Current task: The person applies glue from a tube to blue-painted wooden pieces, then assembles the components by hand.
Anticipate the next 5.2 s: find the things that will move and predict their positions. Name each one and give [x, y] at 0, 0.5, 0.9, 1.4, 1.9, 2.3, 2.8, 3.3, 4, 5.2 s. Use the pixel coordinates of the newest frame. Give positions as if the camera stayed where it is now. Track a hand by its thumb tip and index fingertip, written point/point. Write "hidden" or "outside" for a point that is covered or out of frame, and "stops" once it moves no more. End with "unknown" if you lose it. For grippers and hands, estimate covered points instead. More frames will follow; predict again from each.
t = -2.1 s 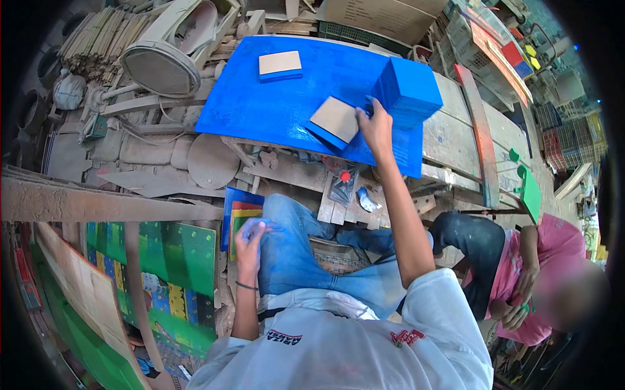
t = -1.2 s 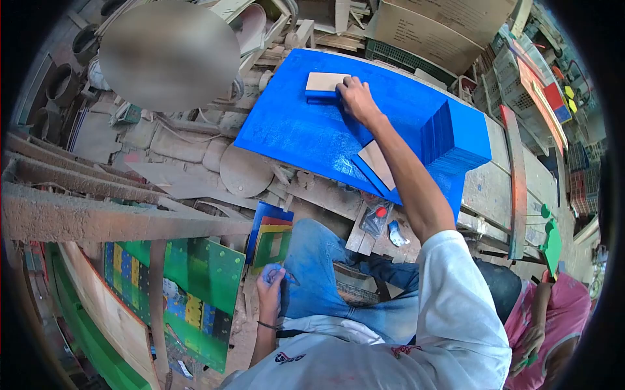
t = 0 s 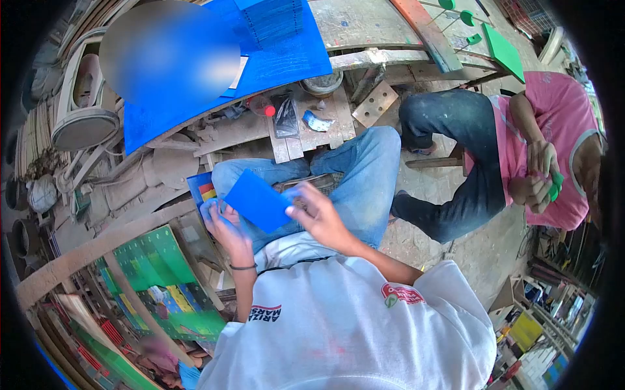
blue-painted wooden panel with a bare tan face: [258, 200] [206, 230] [208, 222] [232, 223] [235, 243] [214, 255] [210, 267] [215, 285] [228, 284] [232, 296]
curled red sandpaper strip with blue-and-white backing: [317, 121] [310, 117] [311, 119] [312, 121] [304, 127] [313, 138] [311, 136] [310, 137] [334, 165] [278, 243]
left hand: [213, 201]/[215, 200] [199, 198]/[207, 204] [191, 196]/[203, 201] [184, 200]/[191, 201] [182, 201]/[186, 197] [185, 192]/[202, 218] [185, 202]/[188, 200] [193, 219]/[202, 217] [214, 231]/[233, 229] [246, 260]/[249, 243]
right hand: [289, 209]/[286, 199] [302, 135]/[304, 127] [311, 137]/[308, 129] [312, 142]/[309, 133] [305, 134]/[307, 127] [312, 128]/[316, 125] [308, 147]/[307, 137] [308, 139]/[312, 133] [315, 178]/[302, 148] [267, 261]/[247, 238]

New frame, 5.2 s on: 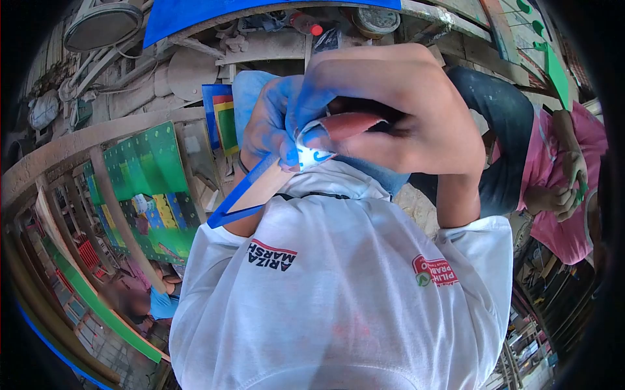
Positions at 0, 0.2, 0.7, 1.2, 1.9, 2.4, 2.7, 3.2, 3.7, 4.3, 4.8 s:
blue-painted wooden panel with a bare tan face: [252, 190] [251, 190] [250, 190] [251, 190] [256, 189] [257, 188] [260, 187] [265, 186] stops
left hand: [290, 138]/[297, 120] [292, 147]/[299, 127] [294, 140]/[301, 122] [335, 120]/[338, 106] [354, 115]/[352, 101] [364, 110]/[359, 97] [365, 108]/[360, 96] [367, 130]/[369, 109] [317, 136]/[368, 104] [289, 147]/[364, 114] [296, 134]/[366, 111]
right hand: [329, 139]/[314, 95] [325, 146]/[305, 100] [326, 140]/[303, 102] [320, 148]/[298, 99] [312, 148]/[308, 117] [303, 125]/[294, 98] [303, 130]/[302, 112] [308, 131]/[308, 106] [316, 140]/[317, 110] [314, 133]/[314, 108] [315, 128]/[321, 107]

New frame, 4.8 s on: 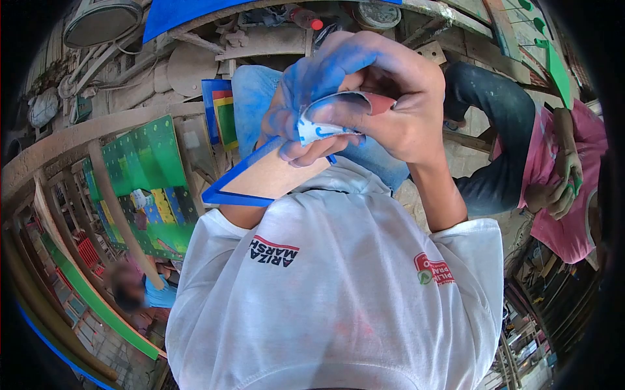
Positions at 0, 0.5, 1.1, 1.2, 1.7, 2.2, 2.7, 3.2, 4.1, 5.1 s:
blue-painted wooden panel with a bare tan face: [264, 175] [266, 174] [267, 175] [267, 175] [260, 177] [255, 183] [263, 188] [285, 189] [288, 197] [276, 198]
curled red sandpaper strip with blue-and-white backing: [337, 115] [338, 114] [341, 118] [341, 118] [386, 101] [391, 124] [382, 143] [398, 131] [398, 130] [476, 109]
left hand: [294, 119]/[367, 97] [279, 126]/[345, 108] [286, 121]/[337, 109] [286, 117]/[337, 105] [280, 136]/[300, 127] [283, 131]/[294, 116] [285, 130]/[322, 127] [316, 89]/[370, 163] [336, 108]/[366, 188] [328, 108]/[324, 181]
right hand: [314, 112]/[321, 90] [315, 111]/[319, 91] [318, 114]/[323, 97] [318, 114]/[323, 97] [338, 155]/[335, 102] [329, 155]/[329, 125] [333, 142]/[331, 114] [367, 120]/[363, 93] [377, 140]/[376, 99] [438, 102]/[441, 70]

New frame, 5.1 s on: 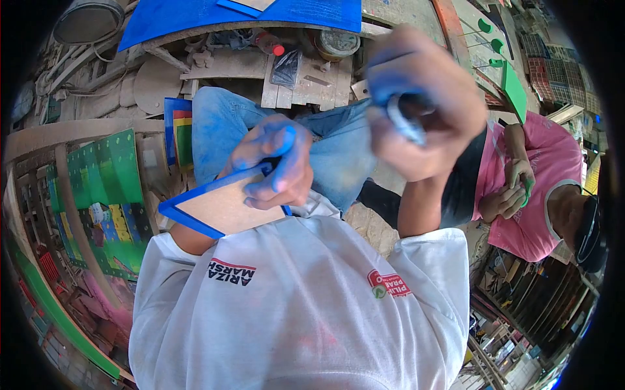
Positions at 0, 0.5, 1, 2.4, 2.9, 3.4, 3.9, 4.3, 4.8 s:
curled red sandpaper strip with blue-and-white backing: [406, 117] [343, 134] [335, 137] [349, 133] [348, 136] [354, 142] [344, 150] [340, 151] [332, 144]
left hand: [274, 123]/[269, 190] [267, 122]/[268, 197] [270, 121]/[276, 192] [266, 134]/[268, 203] [268, 140]/[268, 204] [256, 136]/[264, 192] [266, 140]/[299, 152] [257, 124]/[280, 174] [256, 117]/[282, 180]
right hand: [371, 114]/[374, 86] [315, 136]/[311, 113] [313, 132]/[313, 111] [306, 136]/[304, 116] [307, 137]/[303, 120] [308, 143]/[303, 123] [300, 148]/[299, 123] [302, 139]/[301, 117] [305, 130]/[309, 110]

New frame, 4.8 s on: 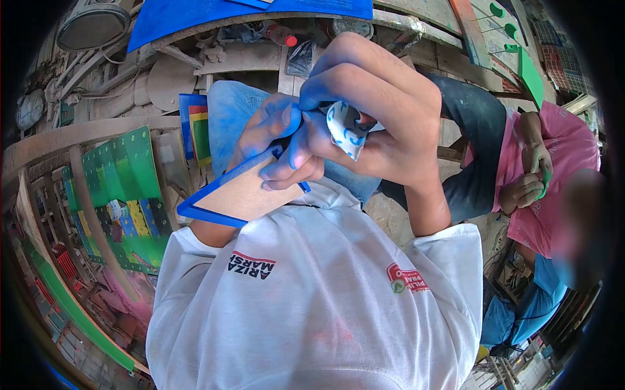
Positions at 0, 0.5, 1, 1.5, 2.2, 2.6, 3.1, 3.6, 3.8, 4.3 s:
blue-painted wooden panel with a bare tan face: [240, 191] [242, 191] [244, 189] [245, 191] [241, 199] [238, 199] [229, 205] [255, 203] [255, 202] [253, 185]
curled red sandpaper strip with blue-and-white backing: [347, 130] [348, 133] [359, 128] [348, 133] [361, 124] [364, 135] [368, 140] [367, 155] [366, 162] [358, 147]
left hand: [266, 104]/[296, 168] [284, 108]/[295, 166] [278, 102]/[283, 178] [278, 108]/[298, 170] [286, 126]/[285, 186] [266, 134]/[281, 181] [273, 156]/[287, 146] [304, 168]/[284, 133] [298, 179]/[280, 135] [300, 167]/[281, 114]
right hand: [318, 116]/[320, 94] [322, 122]/[319, 96] [325, 114]/[325, 94] [324, 119]/[319, 96] [331, 115]/[330, 90] [318, 132]/[330, 108] [325, 142]/[329, 115] [322, 173]/[320, 140] [323, 184]/[318, 151] [329, 167]/[326, 139]

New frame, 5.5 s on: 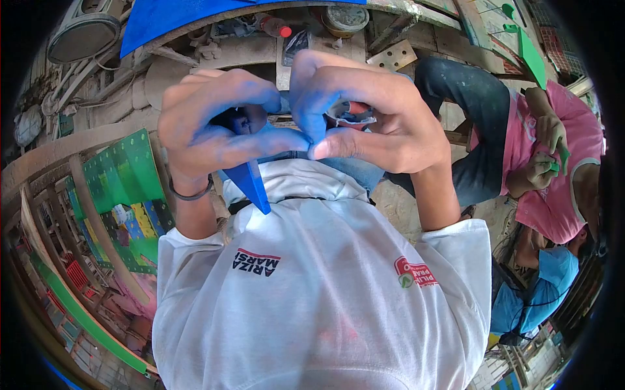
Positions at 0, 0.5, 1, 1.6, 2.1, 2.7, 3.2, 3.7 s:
left hand: [302, 146]/[278, 97] [295, 143]/[265, 99] [302, 151]/[276, 99] [303, 143]/[280, 95] [306, 127]/[287, 94] stops
right hand: [313, 171]/[317, 132] [314, 144]/[312, 115] [328, 144]/[294, 121] [339, 138]/[316, 122] [324, 129]/[316, 98] [325, 131]/[316, 96] [330, 124]/[316, 95] [325, 132]/[323, 107]

